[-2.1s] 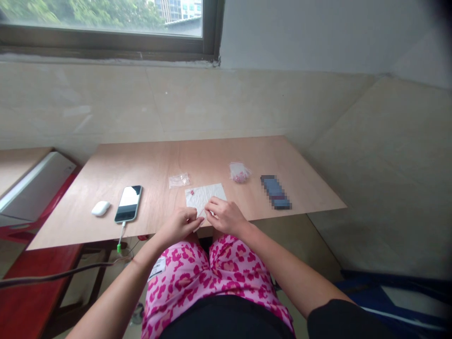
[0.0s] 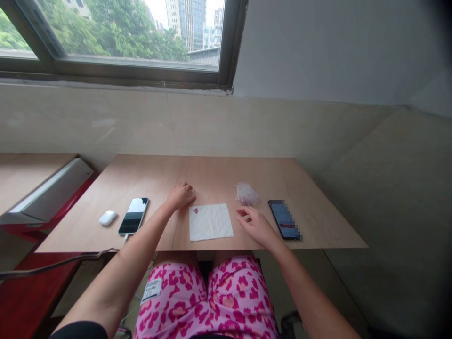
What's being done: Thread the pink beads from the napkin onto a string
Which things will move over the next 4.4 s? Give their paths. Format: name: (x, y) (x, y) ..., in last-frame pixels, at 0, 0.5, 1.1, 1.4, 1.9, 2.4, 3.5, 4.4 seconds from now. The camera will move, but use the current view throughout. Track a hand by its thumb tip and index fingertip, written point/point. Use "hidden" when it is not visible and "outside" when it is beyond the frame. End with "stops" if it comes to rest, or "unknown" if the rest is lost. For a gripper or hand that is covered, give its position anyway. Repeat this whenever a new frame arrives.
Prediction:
small clear zip bag: (188, 193) (203, 220) (194, 246) (187, 242) (186, 232) (184, 232) (176, 224) (176, 223)
left hand: (195, 197)/(193, 192) (203, 223)/(203, 211) (193, 245)/(199, 238) (187, 241)/(193, 237) (189, 234)/(189, 229) (188, 234)/(189, 229) (187, 225)/(182, 217) (185, 223)/(181, 215)
right hand: (239, 217)/(236, 214) (216, 226)/(210, 219) (197, 263)/(185, 250) (191, 257)/(180, 246) (185, 250)/(182, 229) (190, 236)/(182, 234) (191, 205)/(191, 203) (198, 211)/(198, 212)

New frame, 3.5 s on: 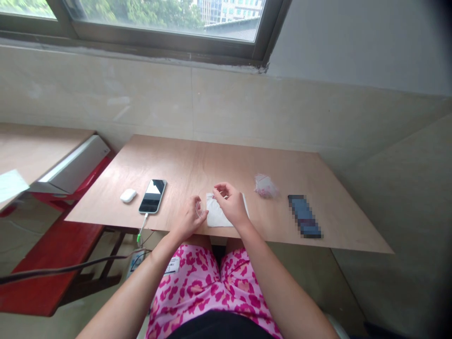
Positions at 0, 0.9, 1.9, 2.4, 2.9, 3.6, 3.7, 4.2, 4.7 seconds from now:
small clear zip bag: (198, 209) (197, 208) (196, 207) (195, 207) (197, 208) (205, 206) (213, 214) (231, 236) (232, 238)
left hand: (206, 211)/(201, 202) (203, 209)/(199, 200) (202, 208)/(199, 201) (202, 208)/(199, 200) (203, 208)/(199, 200) (207, 209)/(210, 202) (214, 216)/(222, 212) (231, 234)/(231, 235) (230, 236)/(232, 239)
right hand: (213, 191)/(212, 190) (215, 197)/(215, 199) (213, 197)/(213, 199) (208, 193)/(207, 196) (213, 198)/(214, 199) (216, 206)/(212, 205) (224, 215)/(219, 211) (237, 236)/(234, 238) (238, 237)/(235, 239)

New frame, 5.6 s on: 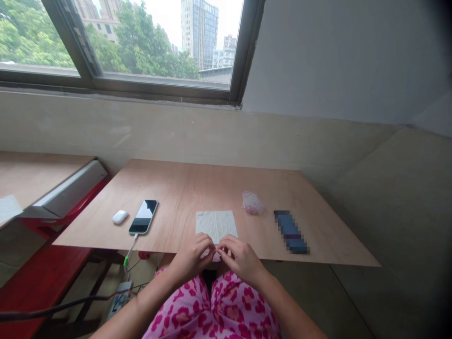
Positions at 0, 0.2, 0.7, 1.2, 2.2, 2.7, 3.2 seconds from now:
small clear zip bag: (215, 253) (215, 252) (218, 251) (219, 249) (257, 188) (253, 200) (253, 200)
left hand: (214, 249)/(214, 254) (214, 252)/(213, 257) (218, 251)/(207, 264) (218, 248)/(205, 261) (212, 250)/(203, 258) (200, 242)/(212, 245) (198, 259)/(204, 264)
right hand: (220, 250)/(218, 254) (220, 250)/(218, 254) (223, 247)/(222, 250) (224, 244)/(223, 246) (261, 187)/(261, 188) (267, 228)/(258, 222) (234, 264)/(232, 264)

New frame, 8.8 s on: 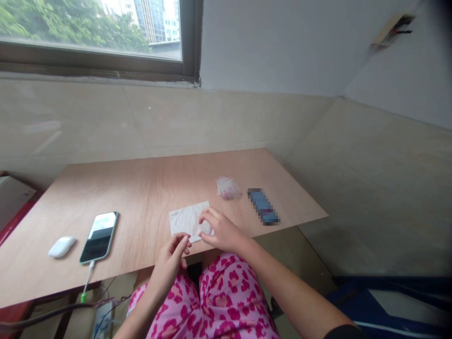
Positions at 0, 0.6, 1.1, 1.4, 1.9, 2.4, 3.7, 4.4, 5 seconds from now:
small clear zip bag: (203, 229) (192, 246) (193, 243) (192, 240) (190, 238) (192, 238) (185, 245) (183, 244) (181, 221)
left hand: (187, 237)/(190, 239) (191, 238)/(190, 250) (193, 242)/(194, 251) (192, 247)/(189, 257) (191, 247)/(187, 258) (193, 250)/(191, 260) (197, 252)/(198, 240) (192, 250)/(192, 236) (184, 228)/(182, 215)
right hand: (202, 233)/(200, 225) (190, 263)/(189, 244) (196, 243)/(191, 249) (195, 246)/(189, 251) (195, 248)/(190, 252) (198, 243)/(196, 249) (198, 252)/(192, 254) (196, 259)/(182, 251) (200, 229)/(197, 213)

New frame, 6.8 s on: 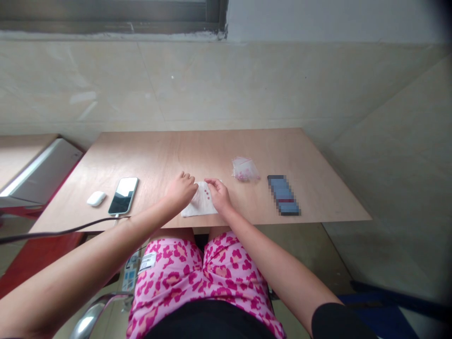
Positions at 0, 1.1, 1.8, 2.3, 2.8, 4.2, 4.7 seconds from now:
small clear zip bag: (194, 191) (177, 176) stops
small clear zip bag: hidden hidden (245, 166) (240, 174) (203, 210) (198, 219) (198, 223)
left hand: (193, 188)/(193, 190) (186, 180)/(183, 165) (193, 188)/(193, 175) (188, 200)/(191, 197) (195, 212)/(195, 212) (201, 216)/(194, 226) (200, 215)/(196, 227)
right hand: (208, 184)/(205, 182) (210, 180)/(206, 182) (246, 172)/(251, 159) (243, 174)/(241, 168) (212, 207)/(214, 204) (192, 225)/(193, 229) (195, 223)/(198, 228)

